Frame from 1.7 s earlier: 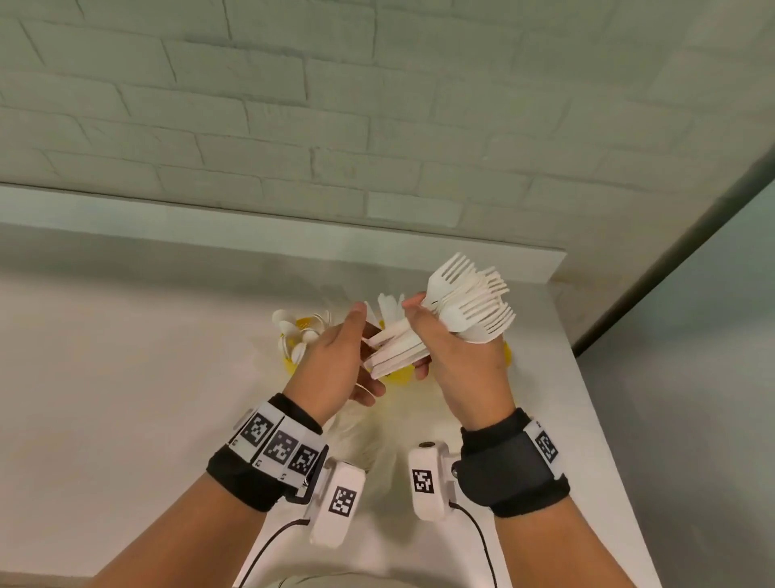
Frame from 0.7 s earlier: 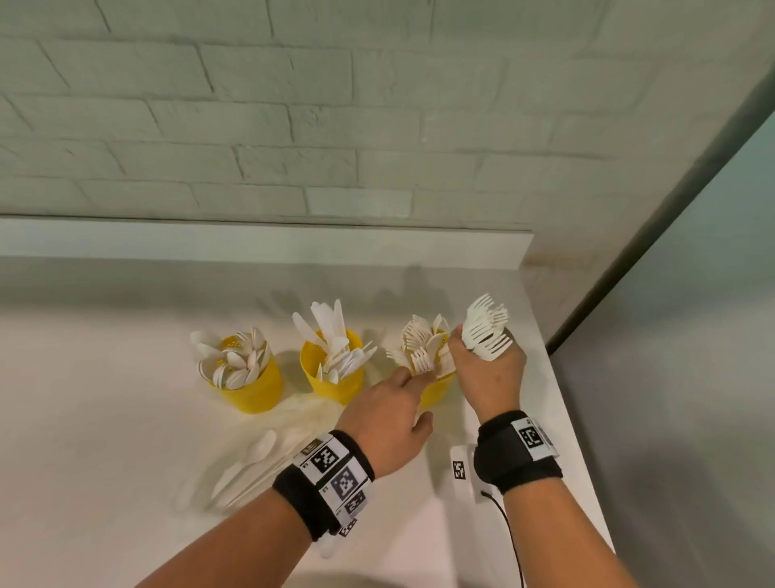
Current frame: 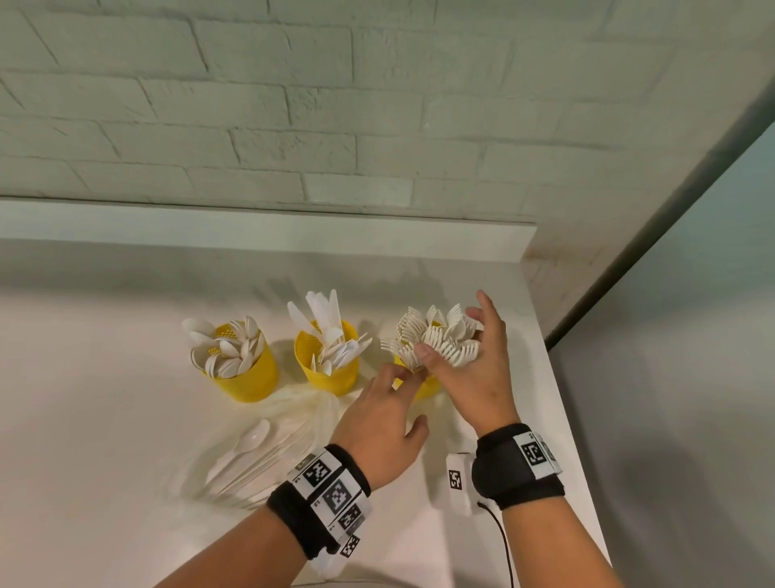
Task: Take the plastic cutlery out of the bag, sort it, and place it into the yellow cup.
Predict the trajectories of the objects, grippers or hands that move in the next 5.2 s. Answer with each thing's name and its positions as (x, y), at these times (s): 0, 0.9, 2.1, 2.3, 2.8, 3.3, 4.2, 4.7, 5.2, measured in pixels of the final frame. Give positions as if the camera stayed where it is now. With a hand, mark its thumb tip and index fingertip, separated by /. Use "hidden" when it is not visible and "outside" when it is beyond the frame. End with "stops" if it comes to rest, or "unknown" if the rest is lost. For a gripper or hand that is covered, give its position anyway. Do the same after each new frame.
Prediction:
clear plastic bag: (252, 455) (252, 455) (282, 457) (287, 467) (290, 465) (298, 484) (327, 495) (338, 488) (344, 483)
bunch of white cutlery, mostly spoons: (252, 461) (252, 461) (252, 461) (287, 490) (288, 475) (287, 467) (301, 456) (299, 451) (305, 456)
left hand: (426, 415)/(430, 366) (430, 417)/(428, 363) (258, 492)/(251, 447) (272, 506)/(247, 439) (284, 520)/(267, 467) (280, 495)/(270, 466) (304, 494)/(310, 447) (313, 486)/(309, 463) (319, 491)/(317, 451)
right hand: (421, 346)/(478, 293) (426, 338)/(437, 298) (321, 498)/(312, 473) (331, 500)/(313, 477) (329, 502)/(306, 494) (317, 515)/(314, 488) (341, 446)/(340, 439) (345, 424)/(340, 440) (350, 413)/(351, 435)

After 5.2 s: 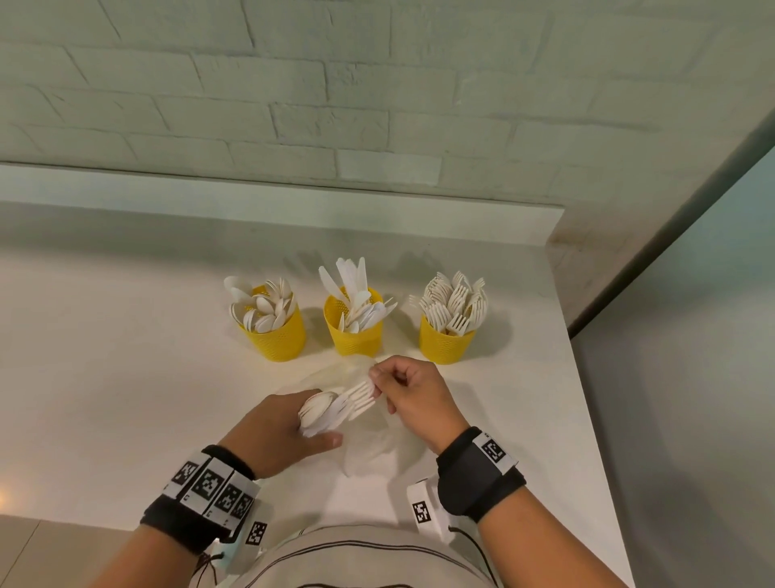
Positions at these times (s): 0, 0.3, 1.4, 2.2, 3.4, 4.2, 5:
clear plastic bag: (367, 430) (361, 423) (349, 410) (356, 406) (387, 422) stops
bunch of white cutlery, mostly spoons: (331, 409) (329, 403) (311, 379) (262, 319) (360, 308) (353, 329) (343, 344)
white plastic knife: hidden hidden hidden (260, 332) (347, 304) hidden (414, 269)
small bunch of white plastic forks: hidden hidden hidden hidden (371, 281) hidden (389, 337)
left hand: (343, 438)/(342, 404) (333, 427)/(334, 412) (335, 393)/(329, 390) (302, 311)/(299, 320) (388, 314)/(409, 332) (386, 350)/(369, 358) (365, 367)/(352, 367)
right hand: (375, 370)/(374, 390) (389, 362)/(386, 385) (345, 417)/(357, 368) (385, 442)/(368, 409) (346, 385)/(346, 372) (370, 299)/(364, 283) (488, 210)/(483, 214)

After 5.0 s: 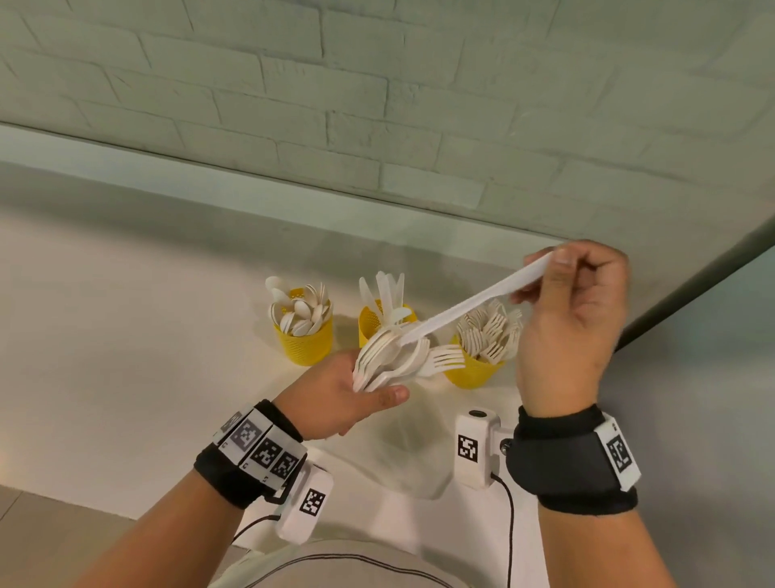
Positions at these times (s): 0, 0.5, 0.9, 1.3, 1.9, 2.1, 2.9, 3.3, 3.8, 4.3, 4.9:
bunch of white cutlery, mostly spoons: (387, 361) (332, 333) (298, 311) (269, 304) (252, 292) (257, 296) (246, 297) (236, 300) (256, 306) (270, 347) (290, 324)
white plastic knife: (478, 299) (406, 296) hidden hidden hidden hidden hidden hidden hidden hidden hidden
small bunch of white plastic forks: (436, 361) (380, 328) (354, 308) (327, 289) (318, 273) (314, 280) (372, 286) (316, 282) (311, 279) (306, 290) (311, 273)
left hand: (409, 388)/(396, 387) (355, 359)/(363, 353) (322, 334)/(330, 339) (294, 324)/(298, 326) (273, 308)/(282, 305) (285, 321)/(282, 299) (266, 312)/(290, 320) (260, 316)/(253, 358) (298, 345)/(303, 331) (311, 376)/(283, 407) (311, 360)/(312, 349)
right hand: (562, 253)/(559, 256) (434, 278)/(427, 278) (393, 307)/(391, 282) (311, 285)/(289, 301) (277, 283)/(291, 282) (270, 298)/(279, 294) (379, 273)/(369, 266) (292, 297)/(281, 274) (266, 300)/(286, 289) (270, 320)/(274, 313) (264, 301)/(297, 298)

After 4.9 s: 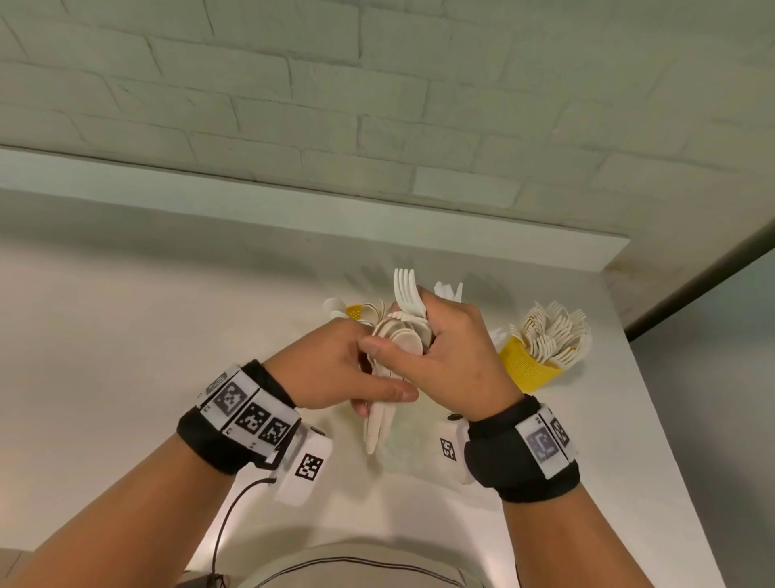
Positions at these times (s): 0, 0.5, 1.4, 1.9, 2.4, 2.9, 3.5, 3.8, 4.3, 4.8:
bunch of white cutlery, mostly spoons: (396, 358) (344, 260) (360, 297) (374, 326) hidden hidden hidden hidden hidden hidden
small bunch of white plastic forks: (411, 301) (473, 290) (495, 299) (502, 294) (596, 303) (643, 317) (624, 324) (586, 331) hidden hidden
left hand: (414, 392)/(407, 378) (371, 269)/(352, 273) (375, 303)/(356, 307) (395, 306)/(398, 283) (416, 298)/(418, 272) (518, 408)/(529, 376) (541, 402)/(546, 367) (540, 396)/(546, 372) (541, 408)/(547, 369) (532, 410)/(546, 374)
right hand: (366, 336)/(393, 328) (428, 291)/(441, 295) (468, 291)/(464, 302) (477, 294)/(469, 296) (564, 307)/(574, 293) (614, 317)/(625, 309) (599, 327)/(602, 318) (574, 336)/(562, 322) (572, 322)/(565, 285) (545, 335)/(545, 301)

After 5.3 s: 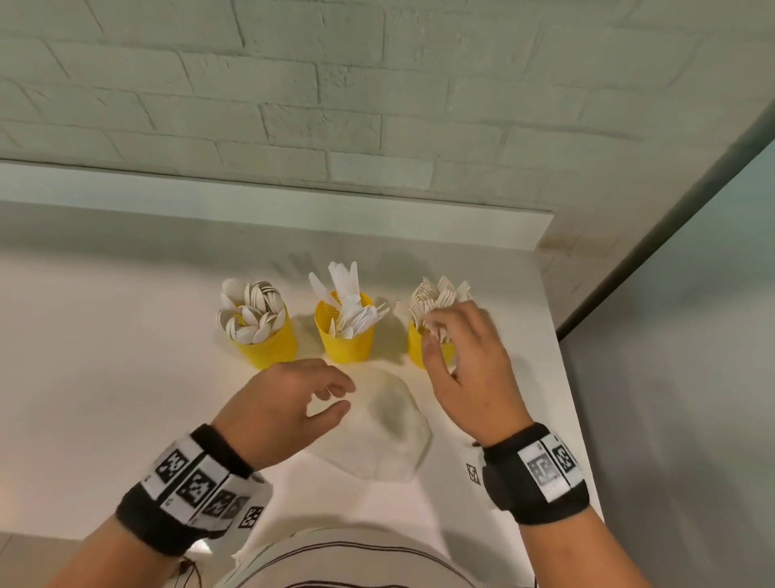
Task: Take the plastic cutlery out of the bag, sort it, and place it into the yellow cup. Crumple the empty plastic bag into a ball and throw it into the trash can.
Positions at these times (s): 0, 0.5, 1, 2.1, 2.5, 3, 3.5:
clear plastic bag: (375, 427) (350, 423) (355, 414) (399, 372) (365, 371) (394, 375) (404, 344)
left hand: (346, 407)/(355, 392) (346, 444)/(327, 367) (332, 398)/(327, 389) (395, 397)/(396, 374) (361, 377)/(368, 372) (409, 400)/(424, 363) (401, 380)/(398, 341)
right hand: (429, 338)/(426, 320) (378, 434)/(370, 405) (341, 433)/(350, 377) (391, 410)/(394, 423) (384, 379)/(390, 396) (387, 369)/(398, 352) (414, 319)/(390, 312)

